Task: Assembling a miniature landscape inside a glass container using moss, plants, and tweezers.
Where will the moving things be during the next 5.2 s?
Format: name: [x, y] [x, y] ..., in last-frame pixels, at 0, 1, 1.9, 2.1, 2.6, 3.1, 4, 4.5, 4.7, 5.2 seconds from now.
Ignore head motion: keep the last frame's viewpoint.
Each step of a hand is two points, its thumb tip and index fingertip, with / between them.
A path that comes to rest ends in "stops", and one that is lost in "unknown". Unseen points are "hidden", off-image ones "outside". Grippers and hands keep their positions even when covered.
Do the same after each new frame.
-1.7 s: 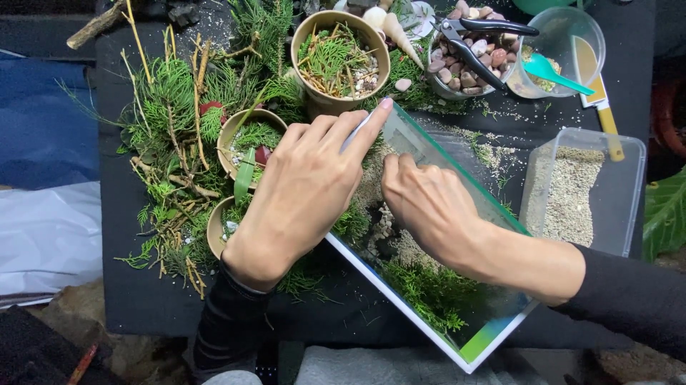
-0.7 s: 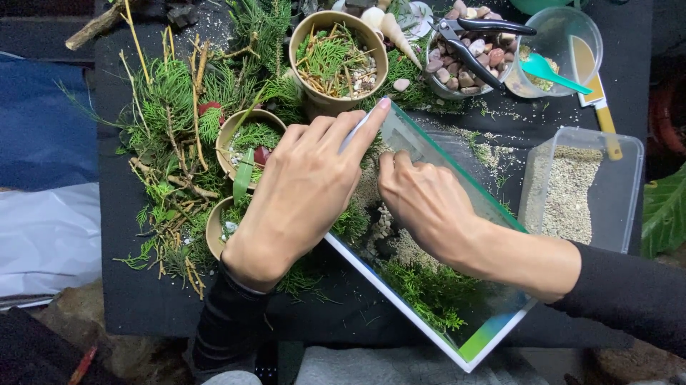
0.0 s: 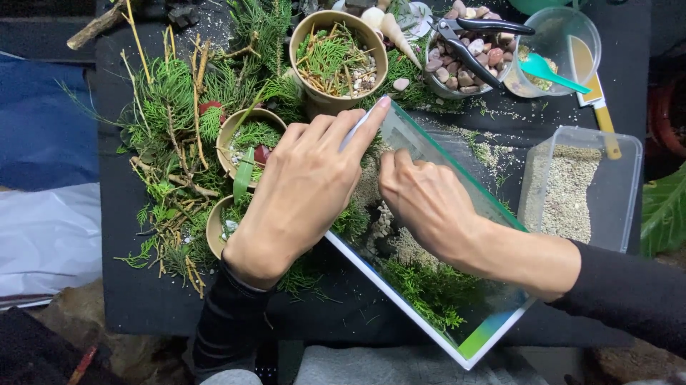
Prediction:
curved metal tweezers: hidden hidden hidden hidden hidden hidden [519, 166] [462, 241] stops
left hand: [340, 152]/[380, 99] [338, 152]/[381, 98] [338, 151]/[381, 99] [335, 151]/[381, 99] [336, 150]/[383, 98] [337, 151]/[382, 97] [347, 145]/[380, 98] [249, 159]/[253, 123] [210, 201]/[198, 193] [240, 251]/[219, 236]
right hand: [408, 173]/[400, 164] [403, 170]/[397, 163] [414, 177]/[407, 178] [412, 174]/[406, 175] [414, 173]/[403, 171] [415, 176]/[402, 167] [522, 183]/[521, 153] [464, 253]/[453, 225] [461, 252]/[451, 227] [459, 251]/[451, 225]

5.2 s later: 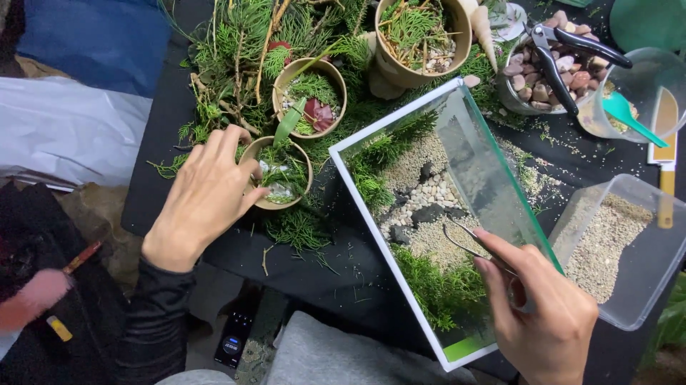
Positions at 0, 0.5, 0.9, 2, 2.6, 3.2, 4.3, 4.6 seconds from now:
curved metal tweezers: [482, 247] [482, 246] [483, 248] [518, 249] [500, 165] [535, 171] [568, 181] [516, 200]
short green sprig: hidden hidden hidden hidden [459, 163] [479, 161] [478, 165] [480, 167]
left hand: [262, 193]/[248, 172] [259, 181]/[251, 170] [273, 168]/[250, 163] [430, 142]/[418, 135] [465, 157]/[457, 146] [464, 168]/[459, 148] [463, 157]/[449, 153] [461, 156]/[448, 157]
right hand: [476, 258]/[479, 230] [476, 258]/[479, 230] [477, 260]/[480, 231] [524, 259]/[534, 235] [471, 173]/[488, 154] [500, 168]/[504, 160] [543, 191]/[551, 156] [505, 213]/[509, 180]

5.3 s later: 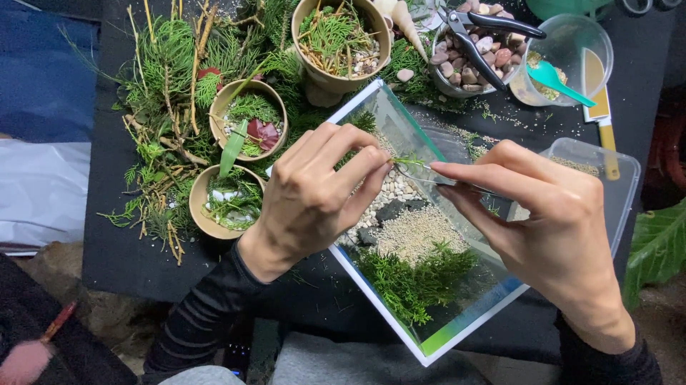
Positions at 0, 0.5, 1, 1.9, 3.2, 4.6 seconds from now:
curved metal tweezers: [446, 182] [448, 177] [417, 203] hidden hidden hidden
short green sprig: [407, 161] [410, 156] [388, 181] hidden hidden hidden
left hand: [389, 160]/[378, 163] [393, 165]/[378, 140] [357, 152]/[340, 141] [379, 137]/[367, 133] [374, 134]/[360, 132] [371, 131]/[360, 127]
right hand: [439, 189]/[435, 164] [444, 185]/[441, 163] [412, 212]/[414, 197] [409, 183]/[396, 161] [399, 182]/[390, 149] [391, 176]/[394, 160]

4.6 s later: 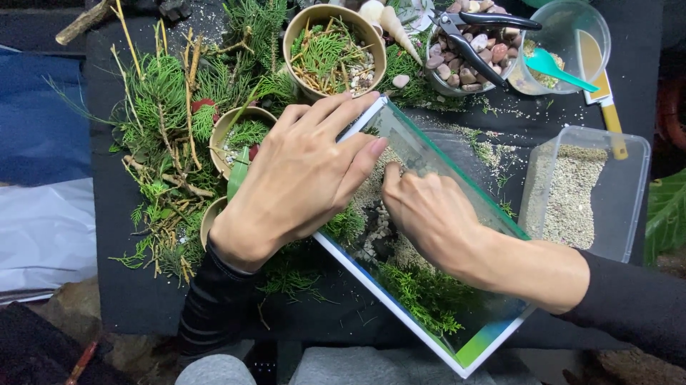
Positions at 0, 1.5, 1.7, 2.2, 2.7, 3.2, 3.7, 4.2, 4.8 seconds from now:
curved metal tweezers: hidden hidden [432, 212] [505, 245] [519, 246] [514, 249] [503, 227] [478, 163] [478, 160]
long thin green sprig: hidden hidden hidden hidden hidden [239, 225] [355, 169] [435, 165] [430, 162]
left hand: [383, 149]/[368, 143] [389, 158]/[366, 156] [390, 167]/[371, 138] [249, 184]/[231, 177] [242, 257]/[235, 247] [229, 256]/[227, 233] [348, 166]/[349, 164] [417, 167]/[420, 156] [406, 169]/[410, 151]
right hand: [401, 183]/[401, 166] [425, 199]/[416, 178] [446, 234]/[449, 223] [501, 248]/[499, 226] [520, 251]/[510, 225] [512, 253]/[509, 229] [501, 239]/[489, 216] [431, 191]/[435, 156] [461, 167]/[445, 158]

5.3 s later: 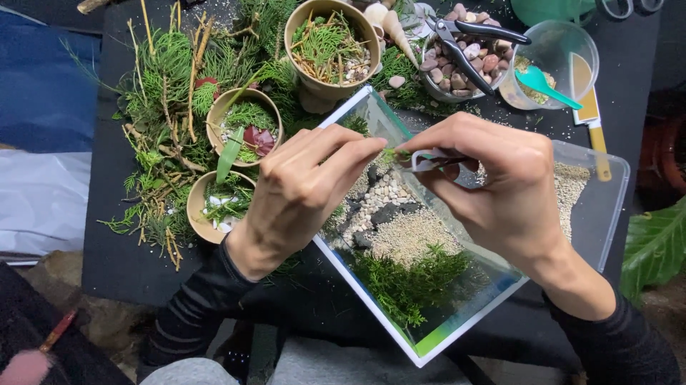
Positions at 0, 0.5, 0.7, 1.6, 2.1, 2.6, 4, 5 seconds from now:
curved metal tweezers: [437, 161] [432, 172] [433, 167] [439, 162] [436, 151] [472, 130] [410, 40] [437, 153]
long thin green sprig: [392, 156] [388, 158] [391, 155] [398, 135] [401, 139] [401, 132] [404, 143] [401, 138]
right hand: [419, 164]/[403, 150] [413, 173]/[398, 159] [412, 166]/[401, 151] [436, 177]/[430, 151] [430, 162]/[421, 136] [461, 139]/[465, 110] [368, 62]/[417, 74] [426, 167]/[417, 139]

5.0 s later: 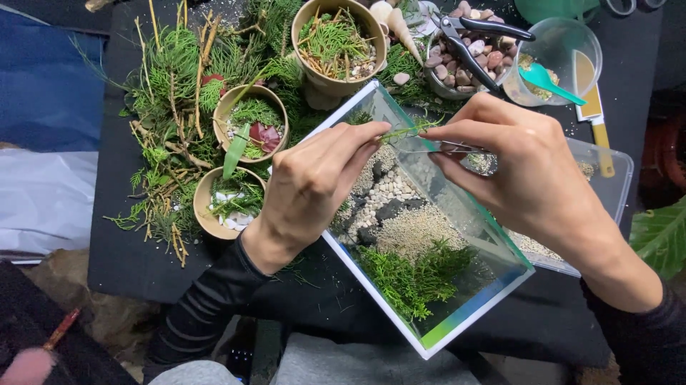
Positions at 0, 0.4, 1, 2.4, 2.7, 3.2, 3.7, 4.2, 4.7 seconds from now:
curved metal tweezers: [445, 147] [441, 147] [437, 145] [493, 228] [478, 259] [477, 259] [527, 223] [476, 221] [464, 221]
long thin green sprig: [409, 132] [412, 130] [411, 129] [507, 220] [493, 254] [503, 259] [554, 214] [464, 192] [450, 201]
left hand: [376, 146]/[384, 122] [378, 147]/[383, 123] [378, 148]/[383, 125] [333, 138]/[319, 138] [358, 121]/[338, 118] [370, 114]/[348, 104] [381, 126]/[369, 122] [388, 182]/[356, 173] [383, 174]/[361, 177]
right hand: [433, 161]/[425, 133] [430, 159]/[420, 133] [429, 157]/[416, 134] [486, 238]/[505, 218] [467, 263]/[476, 253] [466, 264]/[482, 262] [521, 229]/[535, 219] [473, 220]/[475, 208] [466, 226]/[490, 235]

